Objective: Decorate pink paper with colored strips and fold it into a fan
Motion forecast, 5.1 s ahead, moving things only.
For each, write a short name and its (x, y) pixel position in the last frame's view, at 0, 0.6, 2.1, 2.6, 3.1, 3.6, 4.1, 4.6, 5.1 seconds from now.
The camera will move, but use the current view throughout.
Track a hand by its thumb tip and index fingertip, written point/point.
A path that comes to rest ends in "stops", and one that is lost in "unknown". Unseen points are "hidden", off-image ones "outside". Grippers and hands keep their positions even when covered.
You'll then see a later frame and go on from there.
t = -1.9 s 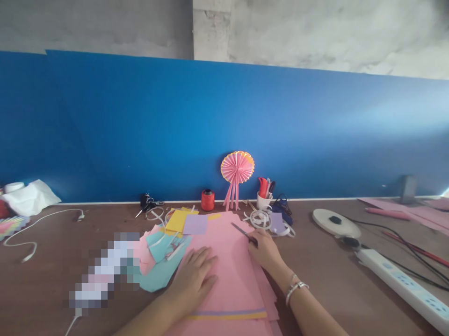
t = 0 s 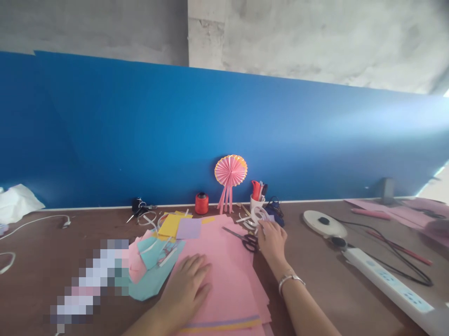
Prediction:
white tape roll: (260, 217) (221, 230) (239, 242) (241, 242) (242, 235) (257, 232) (270, 229) stops
white tape strip: hidden hidden (208, 252) (209, 253) (209, 243) (215, 234) (214, 240) (202, 229) (209, 255)
left hand: (206, 286)/(213, 267) (199, 263)/(202, 239) (176, 250)/(177, 255) (175, 251)/(177, 256) (176, 242)/(177, 248) (178, 237)/(182, 236) (180, 204)/(179, 209) (173, 219)/(171, 225) (176, 253)/(175, 256)
right hand: (260, 227)/(257, 224) (225, 248)/(220, 250) (247, 248)/(243, 258) (248, 251)/(248, 261) (248, 242)/(240, 245) (252, 231)/(245, 232) (245, 232)/(227, 226) (237, 240)/(239, 246) (240, 253)/(244, 262)

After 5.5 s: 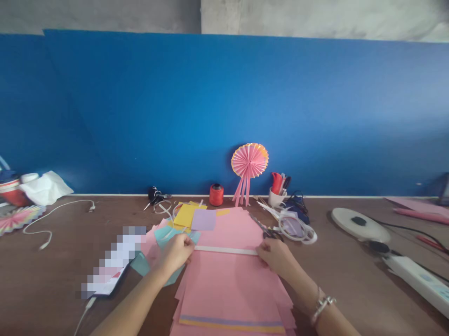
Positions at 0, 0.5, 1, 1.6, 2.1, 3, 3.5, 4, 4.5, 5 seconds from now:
left hand: (191, 248)/(192, 248) (191, 248)/(192, 251) (190, 248)/(192, 252) (190, 248)/(192, 252) (191, 247)/(192, 252) (191, 248)/(193, 251) (190, 248)/(193, 252) (191, 250)/(193, 252) (192, 249)/(194, 252) (203, 239)/(200, 241)
right hand: (260, 250)/(263, 260) (260, 251)/(262, 259) (260, 251)/(261, 259) (260, 251)/(261, 258) (261, 251)/(261, 258) (263, 252)/(261, 257) (263, 252)/(261, 257) (264, 252)/(263, 259) (272, 249)/(267, 247) (247, 252)/(243, 241)

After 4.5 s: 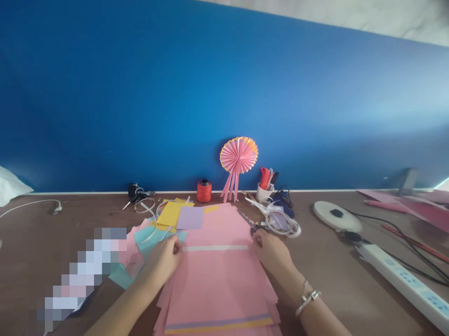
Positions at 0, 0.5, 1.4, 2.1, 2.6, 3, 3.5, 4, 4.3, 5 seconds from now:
white tape strip: (215, 247) (217, 243) (219, 233) (220, 231) (206, 238) (218, 232) (236, 232) (237, 237) (237, 238) (241, 244)
pink sheet with purple and yellow edge strips: (217, 283) (217, 280) (224, 266) (225, 262) (227, 274) (223, 263) (222, 268) (224, 272) (224, 273) (222, 277)
left hand: (177, 250)/(179, 253) (189, 240)/(186, 242) (189, 235)/(189, 226) (193, 238)/(193, 241) (198, 243)/(195, 246) (193, 237)/(193, 240) (194, 237)/(198, 240) (195, 239)/(201, 242) (193, 240)/(200, 243) (193, 242)/(195, 250)
right hand: (260, 245)/(254, 242) (234, 250)/(231, 239) (253, 233)/(255, 240) (255, 226)/(255, 236) (212, 241)/(211, 242) (253, 228)/(255, 235) (200, 234)/(196, 240) stops

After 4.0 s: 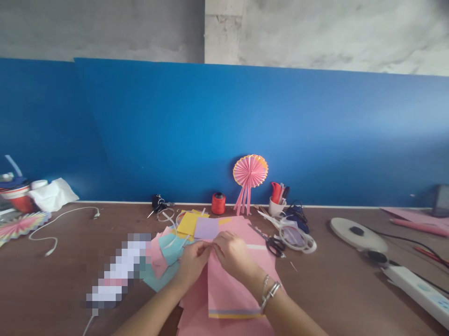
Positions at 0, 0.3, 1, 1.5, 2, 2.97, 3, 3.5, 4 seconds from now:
white tape strip: (251, 246) (252, 247) (255, 253) (255, 251) (254, 248) (241, 226) (247, 222) (287, 211) hidden
pink sheet with purple and yellow edge strips: (241, 279) (240, 280) (238, 283) (238, 282) (240, 282) (239, 271) (240, 267) (236, 283) (236, 283)
left hand: (213, 246)/(218, 250) (211, 247)/(216, 251) (211, 249)/(212, 257) (210, 244)/(212, 249) (212, 245)/(214, 253) (206, 242)/(206, 251) (205, 241)/(204, 251) (201, 251)/(201, 245) (198, 251)/(200, 240)
right hand: (218, 245)/(215, 251) (217, 244)/(215, 251) (218, 245)/(214, 250) (217, 240)/(216, 241) (218, 245)/(216, 252) (254, 219)/(252, 222) (262, 214)/(259, 218) (293, 209)/(290, 208) (278, 242)/(275, 243)

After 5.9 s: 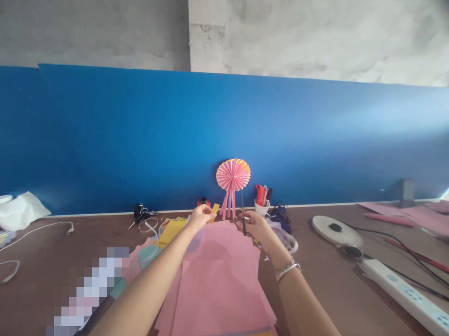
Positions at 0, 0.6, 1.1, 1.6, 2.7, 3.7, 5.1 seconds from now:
black-handled scissors: (234, 235) (215, 228) (214, 254) (214, 262) (214, 262) (214, 261) (215, 259)
narrow yellow paper strip: (213, 213) (206, 228) (197, 226) (200, 228) stops
left hand: (217, 215)/(211, 215) (209, 231)/(208, 234) (199, 229)/(198, 230) stops

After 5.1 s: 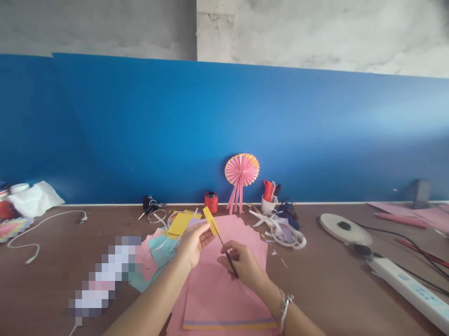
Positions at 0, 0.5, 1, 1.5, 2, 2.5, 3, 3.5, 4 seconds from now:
narrow yellow paper strip: (210, 221) (212, 227) (212, 227) (218, 233) (218, 233) (219, 232) (218, 232) (218, 232) (217, 237)
left hand: (210, 224)/(211, 223) (212, 225)/(212, 226) (211, 225)/(209, 226) (217, 231)/(214, 234) (218, 232)/(214, 234) (218, 231)/(214, 234) (218, 230)/(214, 234) (217, 227)/(215, 230) (216, 229)/(212, 232)

